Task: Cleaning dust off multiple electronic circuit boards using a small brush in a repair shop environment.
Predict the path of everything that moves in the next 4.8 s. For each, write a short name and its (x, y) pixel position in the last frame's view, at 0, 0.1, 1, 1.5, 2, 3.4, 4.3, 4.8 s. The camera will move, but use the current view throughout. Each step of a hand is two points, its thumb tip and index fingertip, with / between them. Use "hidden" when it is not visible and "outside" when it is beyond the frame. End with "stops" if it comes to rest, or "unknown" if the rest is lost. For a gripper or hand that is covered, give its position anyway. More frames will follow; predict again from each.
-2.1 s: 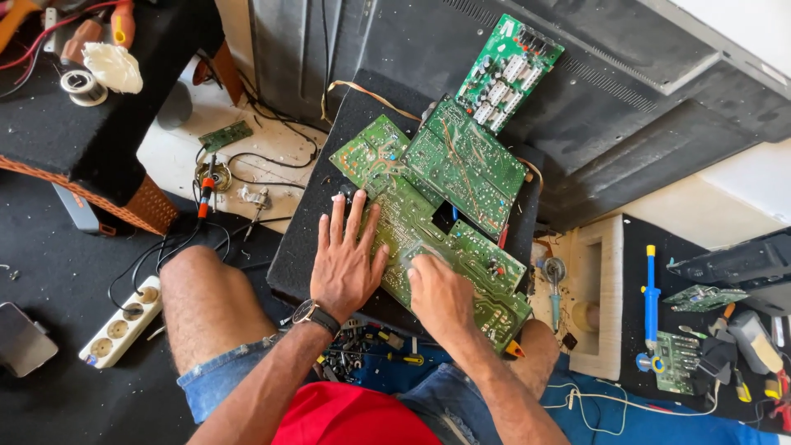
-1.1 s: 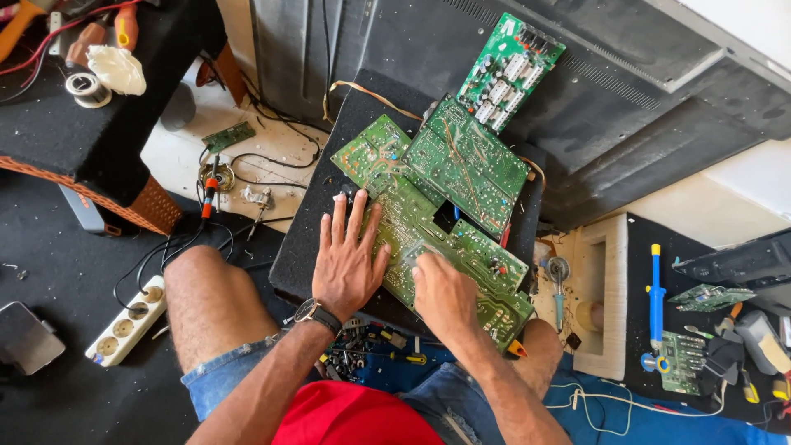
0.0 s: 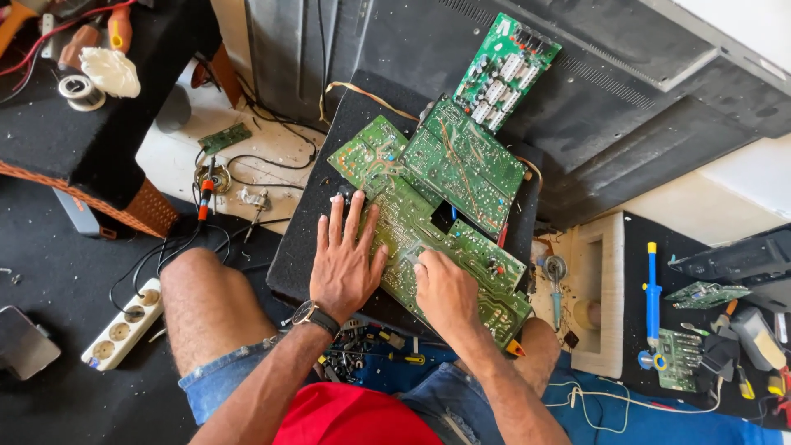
small brush with yellow-orange handle: (514, 349) (514, 349) (514, 349) (514, 349) (514, 349) (546, 332) (424, 274) (434, 259)
flat metal scraper blade: (413, 256) (408, 262) (411, 258) (408, 263) (431, 269) (373, 243) stops
left hand: (383, 246)/(375, 207) (384, 246)/(377, 207) (384, 246)/(375, 208) (384, 246)/(375, 206) (398, 270)/(396, 245) (370, 263)/(371, 249) (373, 259)/(365, 264) (371, 258)/(364, 264)
right hand: (418, 267)/(422, 267) (412, 273)/(415, 273) (416, 269)/(418, 270) (414, 274)/(414, 276) (429, 275)/(428, 272) (557, 339)/(563, 328) (416, 264)/(424, 257) (419, 254)/(419, 253)

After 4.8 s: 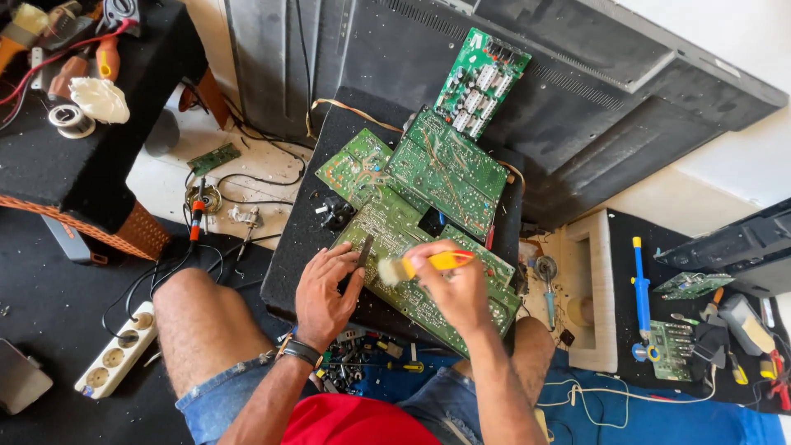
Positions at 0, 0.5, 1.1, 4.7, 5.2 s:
small brush with yellow-orange handle: (425, 263) (452, 236) (493, 240) hidden hidden
left hand: (364, 267)/(358, 272) (365, 267)/(358, 273) (361, 269)/(355, 276) (336, 263)/(338, 251) (345, 259)/(346, 233)
right hand: (411, 260)/(411, 258) (440, 231)/(442, 232) (499, 225)/(550, 214) unknown

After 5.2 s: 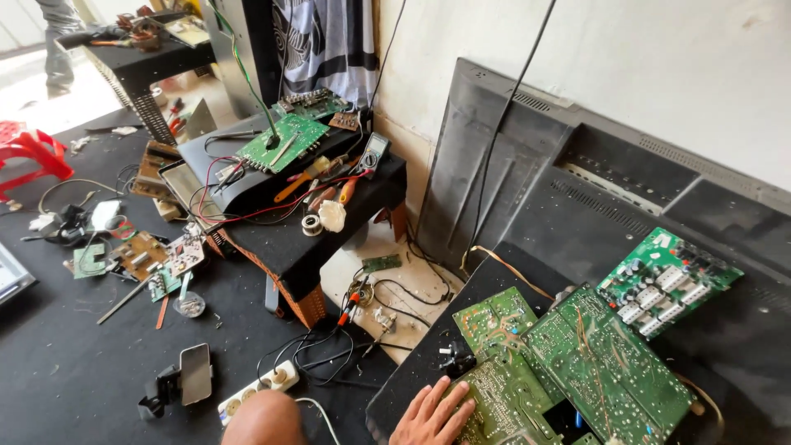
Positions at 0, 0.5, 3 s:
left hand: (464, 426)/(472, 400) outside/(468, 419) outside/(490, 403)

